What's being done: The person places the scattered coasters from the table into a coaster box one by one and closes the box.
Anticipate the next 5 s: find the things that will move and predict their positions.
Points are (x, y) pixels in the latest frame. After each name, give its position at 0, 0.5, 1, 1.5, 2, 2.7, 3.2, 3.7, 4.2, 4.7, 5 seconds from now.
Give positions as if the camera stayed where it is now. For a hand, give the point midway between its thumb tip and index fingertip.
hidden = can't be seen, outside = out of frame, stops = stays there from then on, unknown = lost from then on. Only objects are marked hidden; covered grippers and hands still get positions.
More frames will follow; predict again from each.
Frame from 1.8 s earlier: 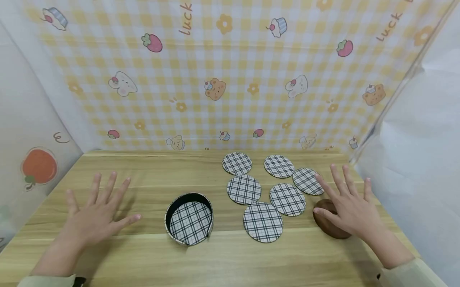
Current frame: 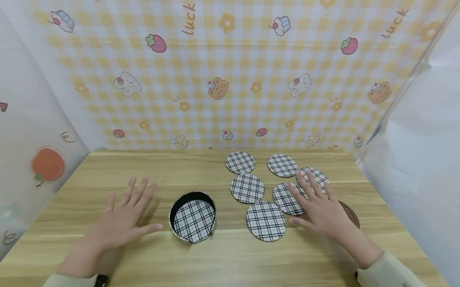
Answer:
round plaid coaster: (266, 221) (266, 221) (266, 221) (266, 221) (266, 221) (265, 220) (254, 216) (239, 206) (221, 207) (203, 212) (196, 213)
left hand: (154, 204) (166, 207) (179, 215) (185, 216) stops
right hand: (286, 203) (270, 211) (260, 219) (256, 222) (257, 225) (257, 224) (245, 220) (229, 211) (212, 212) (197, 217) (188, 219)

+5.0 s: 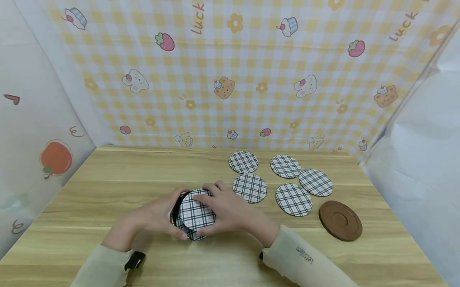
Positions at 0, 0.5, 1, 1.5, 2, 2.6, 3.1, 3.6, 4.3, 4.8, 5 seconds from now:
right hand: (191, 215) (185, 218) (183, 218) (206, 205) (234, 192) (241, 189) (242, 191) (242, 192) (241, 192) (237, 194) (236, 194)

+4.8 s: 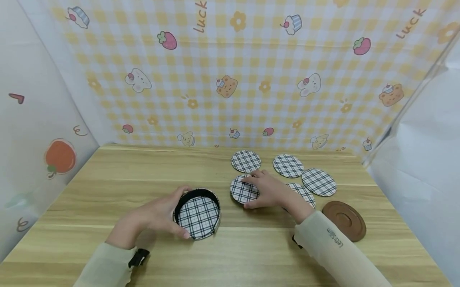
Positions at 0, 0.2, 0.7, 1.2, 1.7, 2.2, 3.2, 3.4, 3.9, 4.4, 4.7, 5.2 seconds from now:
round plaid coaster: (247, 190) (246, 190) (239, 190) (231, 191) (218, 197) (202, 203) (195, 212) (196, 213) (198, 217) stops
right hand: (240, 193) (238, 194) (233, 195) (225, 197) (212, 203) (197, 209) (189, 219) (189, 219) (196, 214) (216, 195) (225, 185) (231, 171)

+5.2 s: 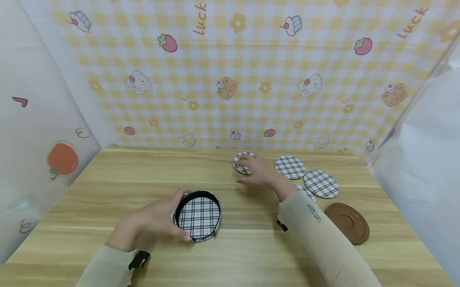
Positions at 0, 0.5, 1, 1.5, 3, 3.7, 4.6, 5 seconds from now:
round plaid coaster: (246, 163) (246, 163) (245, 168) (246, 170) (241, 176) (230, 184) (203, 208) (197, 214)
right hand: (232, 173) (239, 169) (240, 173) (241, 177) (238, 182) (227, 192) (201, 217) (197, 224)

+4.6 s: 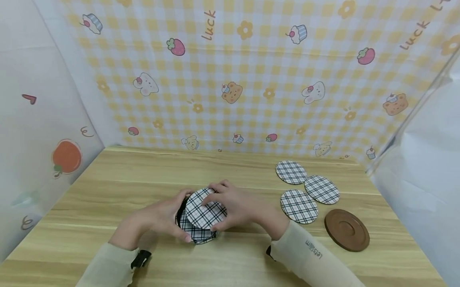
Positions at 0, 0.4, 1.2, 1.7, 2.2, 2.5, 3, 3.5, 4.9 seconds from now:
round plaid coaster: (206, 209) (200, 215) (198, 215) (200, 219) stops
right hand: (204, 218) (199, 225) (196, 226) (201, 223) (215, 219) (232, 219) (262, 213) (283, 208) (289, 210)

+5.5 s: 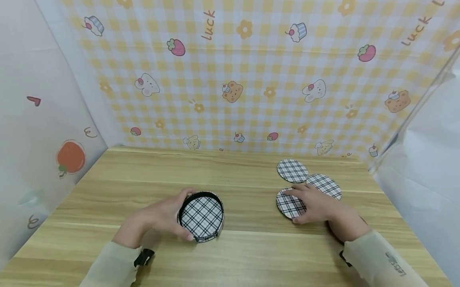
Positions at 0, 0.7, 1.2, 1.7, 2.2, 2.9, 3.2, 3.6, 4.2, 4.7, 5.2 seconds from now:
round plaid coaster: (295, 204) (283, 202) (272, 200) (258, 198) (242, 200) (216, 204) (205, 208) (200, 211) (197, 213) (199, 217) (201, 215)
right hand: (286, 207) (275, 206) (264, 204) (251, 203) (235, 205) (210, 212) (201, 215) (195, 218) (191, 220) (192, 220) (202, 214)

